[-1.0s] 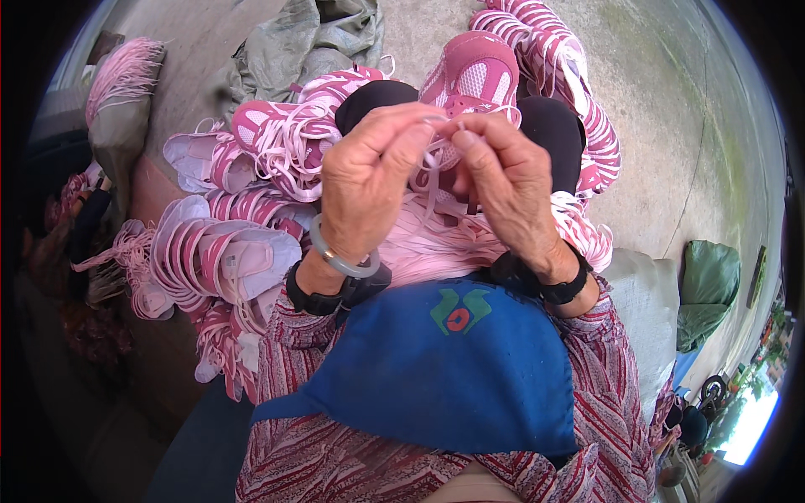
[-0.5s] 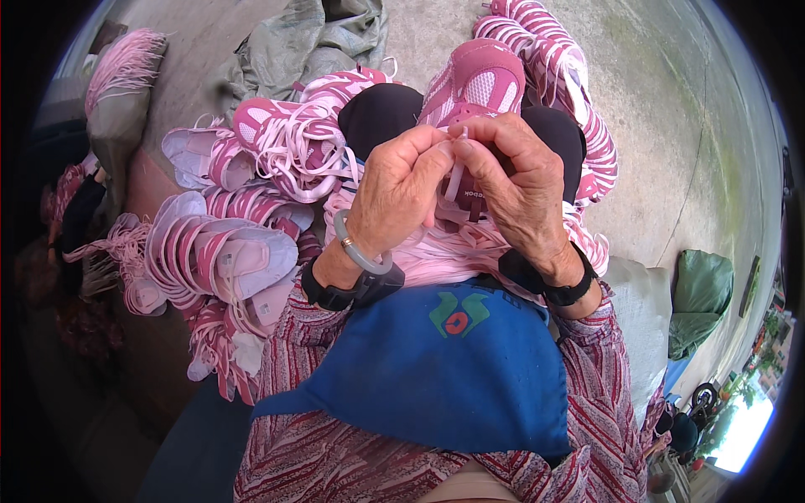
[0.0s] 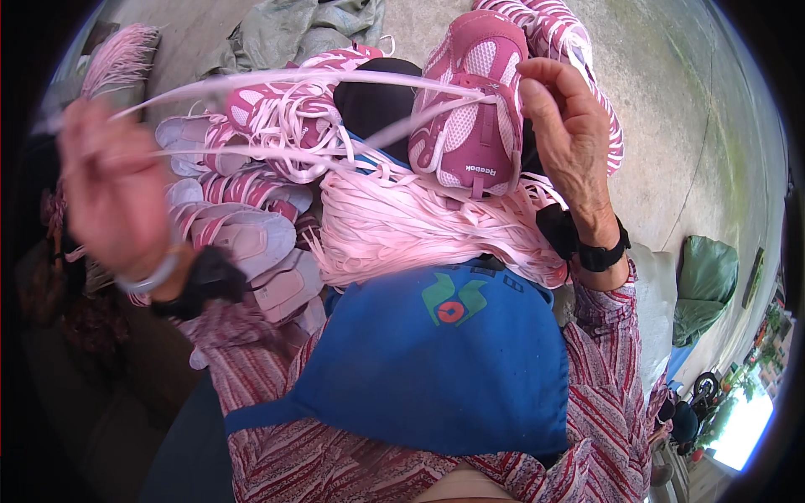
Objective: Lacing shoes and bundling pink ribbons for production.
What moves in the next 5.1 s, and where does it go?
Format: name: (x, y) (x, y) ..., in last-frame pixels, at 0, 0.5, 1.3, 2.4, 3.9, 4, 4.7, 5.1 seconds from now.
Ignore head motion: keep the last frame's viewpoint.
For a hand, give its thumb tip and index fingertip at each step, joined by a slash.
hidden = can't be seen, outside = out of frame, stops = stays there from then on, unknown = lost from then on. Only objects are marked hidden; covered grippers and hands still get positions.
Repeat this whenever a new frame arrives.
pale pink shoelace: (302, 78) (260, 162) (456, 81) (466, 97) (473, 83) (475, 85) stops
right hand: (520, 87)/(519, 70) (487, 126)/(501, 89) (506, 112)/(511, 79) (529, 115)/(522, 99) (540, 123)/(538, 101) (541, 123)/(540, 105) (524, 106)/(524, 100) (524, 96)/(522, 95)

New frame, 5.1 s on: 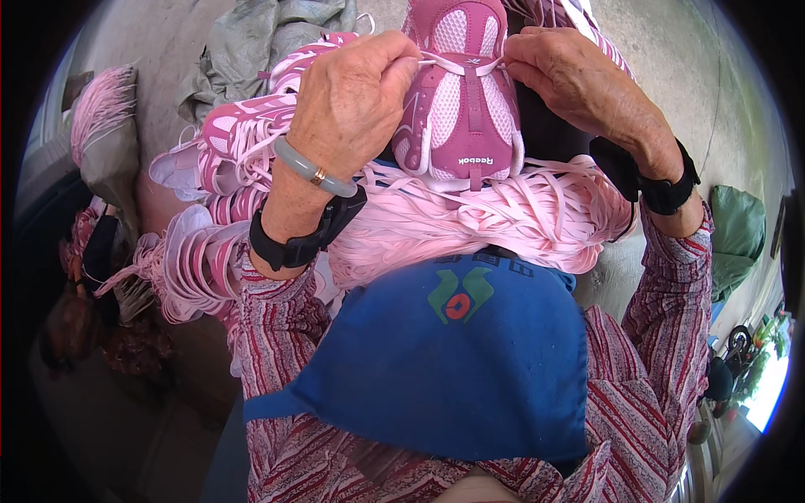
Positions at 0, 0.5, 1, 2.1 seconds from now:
left hand: (408, 61)/(406, 53) (433, 58)/(432, 48) (443, 56)/(427, 52) (477, 93)/(436, 57)
right hand: (512, 65)/(511, 63) (512, 70)/(517, 69) (499, 63)/(510, 68) (520, 121)/(522, 83)

